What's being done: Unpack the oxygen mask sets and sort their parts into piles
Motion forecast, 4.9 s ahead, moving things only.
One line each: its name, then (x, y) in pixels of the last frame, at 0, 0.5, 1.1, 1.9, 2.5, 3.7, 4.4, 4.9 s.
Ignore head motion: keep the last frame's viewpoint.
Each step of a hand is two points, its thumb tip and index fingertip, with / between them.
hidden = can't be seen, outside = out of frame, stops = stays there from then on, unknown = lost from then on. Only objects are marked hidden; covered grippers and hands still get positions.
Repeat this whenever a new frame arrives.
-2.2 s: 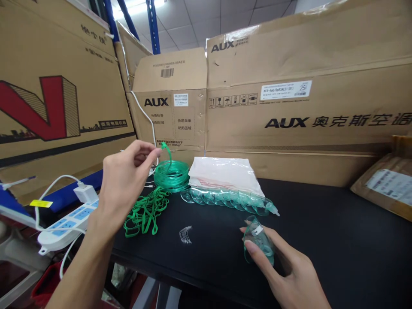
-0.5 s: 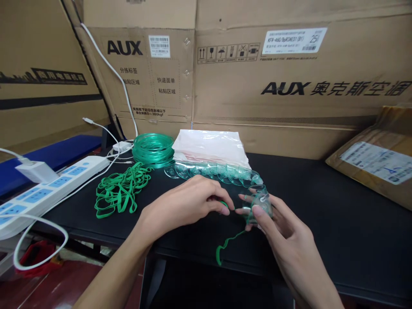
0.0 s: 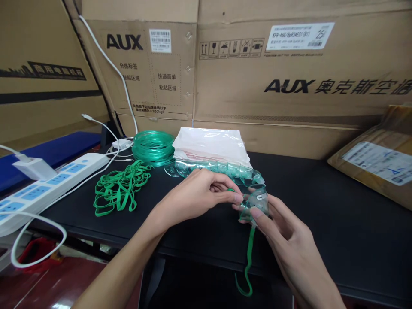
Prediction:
clear green oxygen mask: (255, 206) (253, 205) (257, 201) (251, 205) (254, 204) (228, 189) (239, 203) (240, 201)
green elastic strap: (250, 247) (257, 248) (257, 244) (257, 246) (259, 250) (248, 235) (235, 244) (235, 245)
left hand: (243, 195)/(243, 201) (245, 195)/(243, 202) (246, 193)/(244, 202) (250, 199)/(245, 212) (245, 198)/(268, 196) (239, 197)/(244, 189) (247, 205)/(247, 203) (224, 300)/(224, 285)
right hand: (250, 206)/(246, 192) (249, 206)/(250, 191) (251, 204)/(253, 189) (250, 207)/(248, 197) (254, 205)/(252, 203) (281, 197)/(282, 203) (242, 207)/(244, 190) (240, 208)/(245, 193)

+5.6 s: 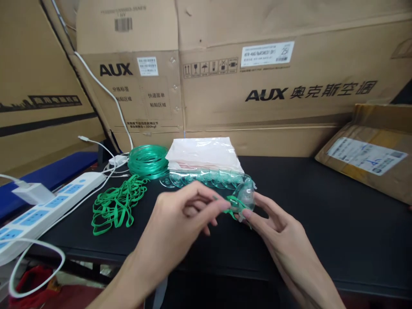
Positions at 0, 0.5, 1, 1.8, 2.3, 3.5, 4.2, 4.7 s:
clear green oxygen mask: (244, 197) (245, 203) (240, 207) (237, 211) (235, 218) (231, 215) (230, 201) (243, 207)
green elastic strap: (234, 207) (226, 231) (224, 234) (223, 232) (223, 230) (223, 207) (230, 207) (241, 197)
left hand: (228, 205)/(223, 208) (224, 192)/(227, 196) (221, 196)/(226, 200) (219, 200)/(229, 200) (225, 199)/(236, 199) (230, 211)/(228, 203) (225, 208)/(234, 204) (247, 204)/(243, 204)
right hand: (245, 207)/(246, 191) (255, 206)/(250, 187) (246, 211)/(244, 190) (244, 218)/(239, 199) (250, 213)/(242, 199) (251, 210)/(252, 212) (252, 215)/(245, 214) (246, 209)/(250, 192)

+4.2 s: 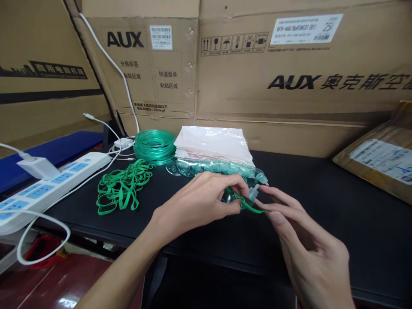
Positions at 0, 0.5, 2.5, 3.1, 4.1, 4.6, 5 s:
clear green oxygen mask: (243, 195) (258, 203) (274, 203) (266, 206) (271, 206) (311, 214) (322, 213)
green elastic strap: (243, 202) (256, 192) (252, 206) (245, 208) (248, 207) (270, 198) (290, 219)
coil of green oxygen tubing: hidden hidden hidden (155, 137) outside (275, 126) (233, 195)
left hand: (237, 202)/(248, 199) (265, 200)/(260, 200) (186, 137)/(188, 138) (149, 130)/(142, 128) outside (259, 72)/(254, 85) (205, 152)/(201, 154)
right hand: (269, 212)/(261, 211) (261, 205)/(265, 188) (263, 202)/(260, 187) (253, 210)/(251, 190) (260, 209)/(256, 191) (322, 202)/(297, 192) (300, 202)/(296, 195)

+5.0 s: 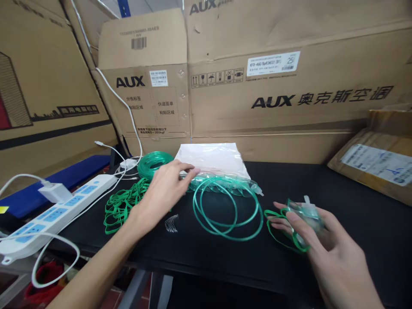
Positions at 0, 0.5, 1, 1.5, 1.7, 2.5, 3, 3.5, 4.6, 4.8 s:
clear green oxygen mask: (306, 220) (265, 239) (263, 241) (296, 235) (307, 239) (275, 253) (265, 250) (267, 237) (248, 219) (246, 218)
green elastic strap: (281, 228) (246, 250) (245, 249) (276, 242) (285, 250) (256, 270) (252, 273) (253, 260) (242, 234) (242, 231)
coil of green oxygen tubing: (227, 208) (212, 228) (213, 226) (238, 230) (242, 232) (241, 231) (235, 230) (230, 235) (224, 236) (225, 235)
left hand: (198, 169)/(196, 171) (182, 185)/(180, 192) (194, 214)/(203, 215) (243, 253)/(238, 247) (251, 246)/(240, 236) (221, 218)/(214, 208) (216, 202)/(212, 205) (220, 211)/(223, 207) (221, 211)/(225, 208) (225, 208)/(228, 206)
right hand: (284, 211)/(285, 204) (248, 241)/(243, 229) (245, 240)/(243, 231) (276, 236)/(281, 226) (282, 235)/(284, 227) (255, 253)/(251, 241) (250, 257)/(243, 237) (252, 246)/(245, 217) (237, 216)/(233, 212) (238, 211)/(235, 216)

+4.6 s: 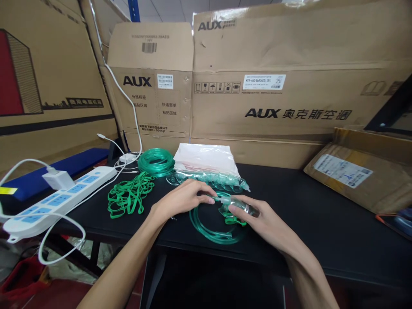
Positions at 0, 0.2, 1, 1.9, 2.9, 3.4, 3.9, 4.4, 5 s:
green elastic strap: (232, 218) (232, 215) (233, 214) (233, 211) (234, 211) (235, 210) (229, 195) (233, 194) (240, 191)
coil of green oxygen tubing: (217, 221) (218, 220) (219, 218) (219, 219) (220, 216) (220, 216) (213, 221) (227, 229) (232, 233)
left hand: (215, 200)/(219, 199) (219, 198)/(221, 197) (220, 193)/(224, 200) (221, 190)/(224, 199) (220, 189)/(227, 193) (220, 194)/(225, 198) (211, 207)/(206, 191) (210, 204)/(206, 202) (227, 204)/(216, 211)
right hand: (229, 203)/(225, 202) (230, 199)/(226, 205) (231, 199)/(228, 199) (230, 196)/(228, 197) (233, 196)/(230, 200) (230, 203)/(229, 192) (236, 211)/(228, 203) (245, 210)/(248, 218) (248, 207)/(246, 212)

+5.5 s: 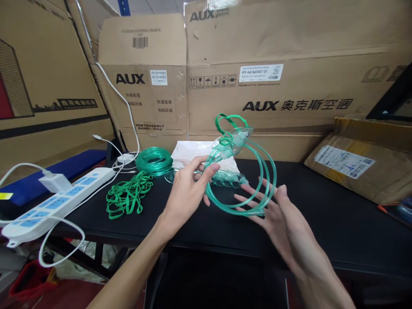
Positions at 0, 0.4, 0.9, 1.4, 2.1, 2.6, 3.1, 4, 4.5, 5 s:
clear green oxygen mask: (230, 144) (224, 155) (250, 182) (272, 190) (273, 193) (271, 194) (275, 195) (248, 201) (242, 211) (248, 197)
green elastic strap: (230, 124) (221, 138) (246, 173) (273, 178) (267, 185) (265, 186) (272, 185) (243, 191) (230, 209) (243, 203)
coil of green oxygen tubing: (240, 179) (241, 176) (261, 195) (277, 202) (276, 200) (275, 201) (280, 200) (256, 208) (250, 218) (259, 209)
white plastic packaging bag: (200, 154) (200, 154) (200, 154) (200, 154) (200, 154) (202, 155) (214, 153) (221, 165) (224, 167) (219, 172)
left hand: (221, 166)/(218, 164) (225, 170)/(223, 175) (247, 202)/(243, 209) (260, 219)/(253, 219) (238, 157)/(233, 152) (238, 156)/(234, 150) (229, 141)/(232, 138) (228, 162)/(233, 160) (235, 172)/(239, 166) (243, 181)/(248, 175)
right hand: (275, 182)/(257, 177) (292, 184)/(264, 171) (248, 188)/(245, 177) (275, 182)/(262, 186) (269, 186)/(261, 190) (268, 186)/(263, 191) (277, 187)/(265, 189) (248, 193)/(242, 205) (237, 204)/(239, 207) (247, 191)/(250, 192)

